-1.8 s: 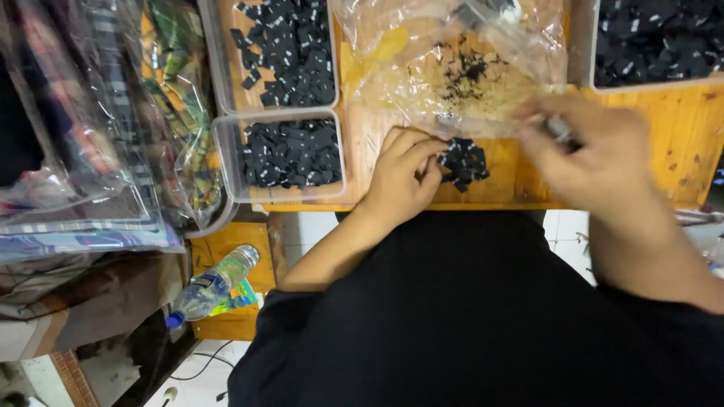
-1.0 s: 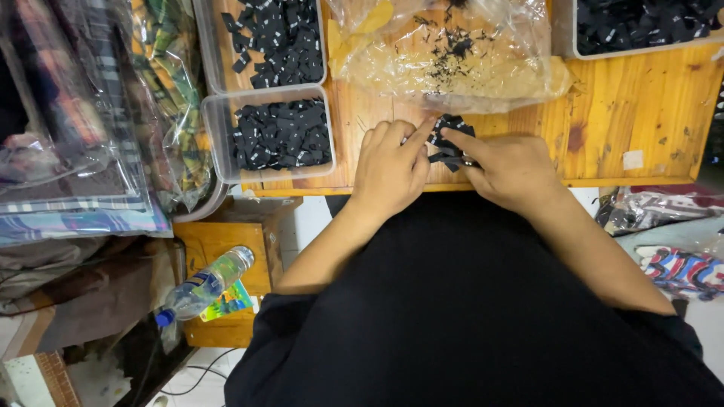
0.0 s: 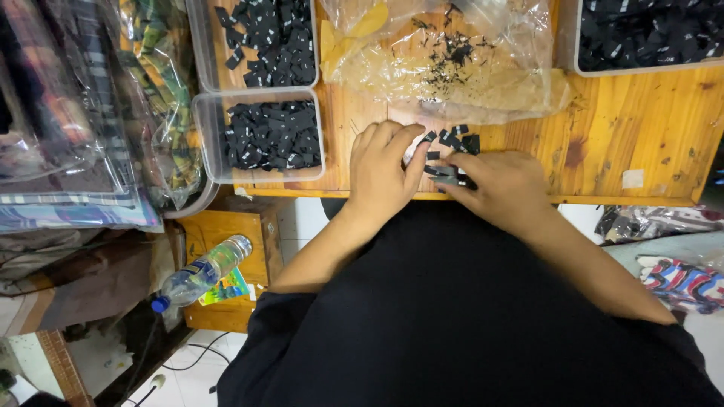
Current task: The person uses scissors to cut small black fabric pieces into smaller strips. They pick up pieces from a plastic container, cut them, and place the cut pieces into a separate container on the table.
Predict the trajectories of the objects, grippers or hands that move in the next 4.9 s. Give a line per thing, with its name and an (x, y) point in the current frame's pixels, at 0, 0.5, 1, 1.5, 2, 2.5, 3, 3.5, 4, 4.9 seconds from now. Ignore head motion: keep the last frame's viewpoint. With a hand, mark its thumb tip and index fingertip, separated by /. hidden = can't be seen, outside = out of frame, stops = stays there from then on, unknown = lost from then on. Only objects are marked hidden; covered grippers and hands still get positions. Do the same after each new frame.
small black thread snips: (447, 175) (460, 155) (459, 139) (450, 102) stops
small black fabric label: (430, 137) (414, 137) (406, 120) (431, 91) (426, 77) (432, 75) (431, 80) (431, 80) (431, 79) (437, 85)
left hand: (426, 144)/(423, 130) (409, 138)/(410, 137) (400, 123)/(403, 103) (424, 93)/(427, 84) (430, 80)/(428, 61) (431, 86)/(424, 52) (431, 89)/(422, 51) (432, 90)/(420, 54) (431, 86)/(420, 53) (438, 96)/(430, 60)
right hand: (444, 182)/(447, 160) (446, 162)/(461, 146) (442, 143)/(456, 135) (461, 110)/(450, 124) (462, 106)/(454, 120) (460, 109)/(456, 127) (459, 108)/(454, 127) (457, 105)/(454, 127) (466, 102)/(456, 126) (461, 105)/(453, 128)

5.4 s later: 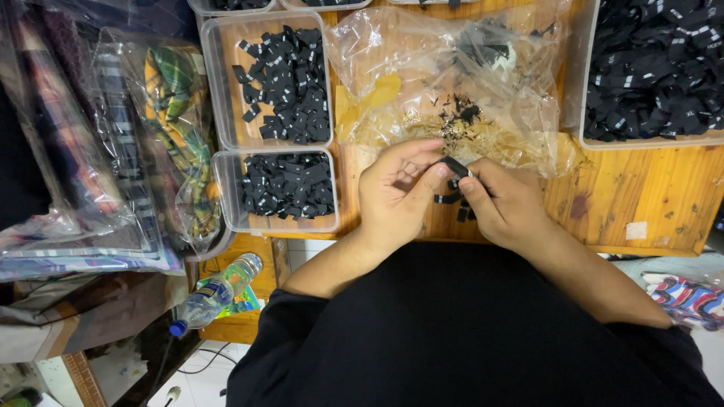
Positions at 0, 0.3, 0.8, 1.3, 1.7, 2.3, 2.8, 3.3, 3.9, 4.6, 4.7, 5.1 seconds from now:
small black thread snips: (457, 167) (457, 167) (457, 168) (453, 171) (453, 172) (454, 171) (453, 169) (453, 170) (494, 186) (501, 196) (496, 193) (497, 182)
small black fabric label: (445, 161) (446, 160) (443, 162) (440, 166) (440, 167) (441, 165) (440, 164) (441, 163) (445, 172) (455, 176) (449, 174) (455, 184)
left hand: (443, 167)/(439, 140) (441, 166)/(444, 152) (437, 164)/(443, 158) (436, 168)/(443, 165) (437, 171)/(443, 166) (438, 168)/(444, 164) (438, 165)/(443, 159) (438, 167)/(442, 161) (451, 176)/(449, 163) (463, 183)/(458, 176) (456, 181)/(452, 178) (458, 189)/(446, 183)
right hand: (466, 175)/(461, 188) (465, 174)/(462, 187) (465, 175)/(459, 187) (460, 176)/(454, 190) (460, 179)/(453, 192) (462, 175)/(457, 193) (460, 172)/(454, 191) (462, 170)/(456, 190) (471, 181)/(467, 168) (475, 188)/(471, 178) (474, 191)/(469, 185) (469, 180)/(465, 171)

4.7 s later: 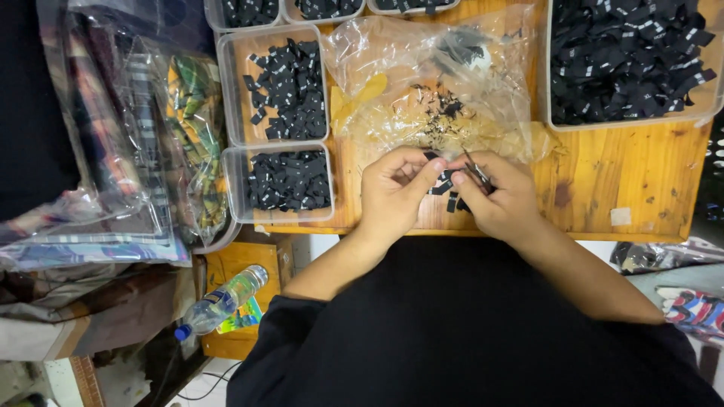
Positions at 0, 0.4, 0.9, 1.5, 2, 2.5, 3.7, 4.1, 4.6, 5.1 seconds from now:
small black thread snips: (476, 173) (476, 163) (475, 156) (447, 157) (447, 159) (445, 161) (443, 167) (443, 165) (451, 153) (466, 155)
left hand: (438, 162)/(435, 160) (440, 170)/(430, 164) (430, 160)/(437, 149) (428, 150)/(434, 147) (429, 149)/(435, 152) (427, 151)/(434, 156) (428, 159)/(433, 167) (429, 158)/(433, 166) (425, 155)/(435, 151) (417, 153)/(431, 141)
right hand: (456, 172)/(451, 166) (451, 162)/(447, 154) (453, 157)/(451, 150) (457, 166)/(451, 182) (455, 168)/(452, 179) (452, 166)/(451, 181) (447, 171)/(446, 182) (448, 167)/(449, 181) (463, 158)/(455, 174) (475, 161)/(458, 177)

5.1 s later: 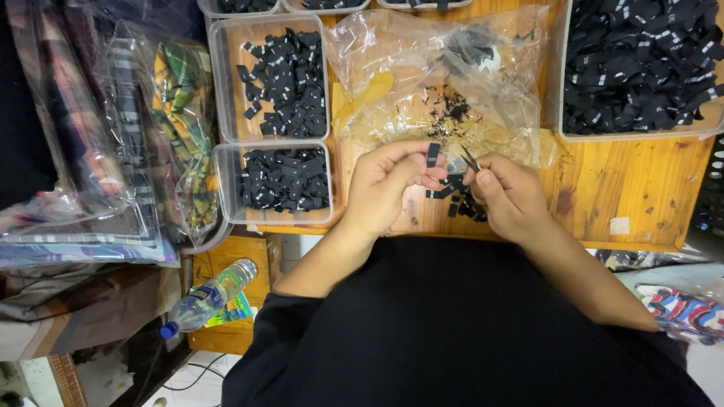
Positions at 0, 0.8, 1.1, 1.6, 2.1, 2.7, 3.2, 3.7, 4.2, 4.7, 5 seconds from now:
small black thread snips: (472, 162) (477, 181) (479, 180) (504, 180) (506, 178) (499, 179) (485, 173) (455, 169) (450, 171) stops
small black fabric label: (437, 193) (437, 193) (437, 193) (437, 193) (444, 194) (438, 183) (438, 151) (435, 158) (435, 165) stops
left hand: (423, 159)/(438, 146) (385, 10)/outside outside (431, 166)/(448, 151) (436, 202)/(433, 196) (439, 188)/(438, 181) (434, 154)/(438, 140) (431, 161)/(434, 156) (431, 167)/(438, 163) stops
right hand: (482, 169)/(463, 183) (487, 193)/(465, 196) (487, 191)/(467, 192) (515, 189)/(483, 189) (523, 181)/(485, 183) (511, 184)/(476, 183) (491, 182)/(468, 186) (459, 176)/(454, 189) stops

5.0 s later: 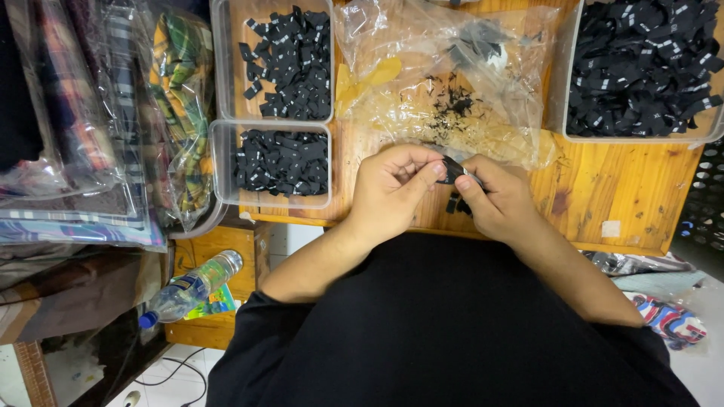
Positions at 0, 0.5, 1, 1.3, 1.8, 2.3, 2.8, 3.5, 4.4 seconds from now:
small black thread snips: (454, 167) (455, 169) (453, 170) (451, 167) (470, 153) (477, 159) (491, 166) (496, 167) (453, 172)
small black fabric label: (442, 161) (444, 162) (443, 166) (443, 161) (447, 162) (441, 172) (453, 173) (457, 168) (443, 164)
left hand: (440, 163)/(446, 160) (440, 162)/(445, 160) (443, 170)/(447, 169) (442, 167)/(446, 165) (443, 162)/(448, 152) (439, 172)/(445, 165) (452, 181)/(444, 132) (450, 169)/(455, 159) (437, 165)/(441, 159)
right hand: (460, 169)/(454, 185) (461, 169)/(457, 187) (457, 173)/(453, 187) (457, 168)/(457, 185) (479, 159)/(463, 179) (487, 165)/(463, 177) (471, 172)/(465, 158) (466, 166)/(464, 157) (462, 177)/(451, 191)

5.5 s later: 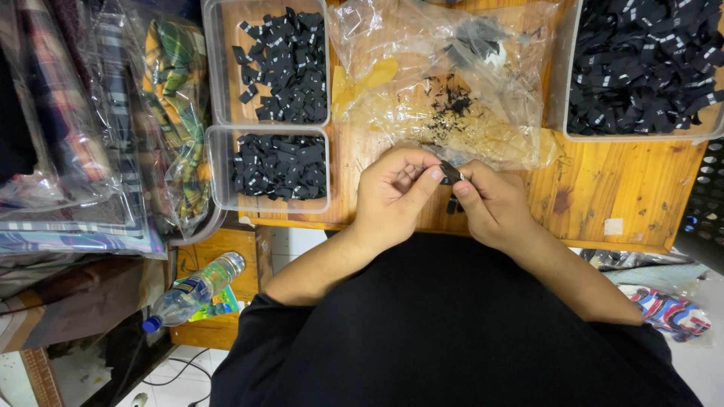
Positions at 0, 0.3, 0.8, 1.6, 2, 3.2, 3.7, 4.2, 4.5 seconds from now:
small black thread snips: (450, 172) (450, 172) (449, 171) (465, 160) (482, 169) (506, 161) (496, 168) (495, 173) (511, 164)
small black fabric label: (440, 166) (440, 166) (439, 166) (440, 164) (446, 162) (466, 166) (454, 177) hidden hidden
left hand: (435, 168)/(439, 162) (435, 168)/(439, 161) (437, 168)/(439, 163) (426, 157)/(441, 149) (439, 173)/(442, 149) (433, 162)/(442, 137) (443, 178)/(445, 175) (295, 115)/(290, 112) (377, 153)/(373, 144)
right hand: (457, 176)/(450, 191) (459, 171)/(454, 191) (460, 172)/(453, 192) (477, 164)/(459, 187) (470, 176)/(464, 164) (479, 162)/(478, 159) (470, 168)/(468, 163) (473, 175)/(465, 161) (488, 170)/(476, 160)

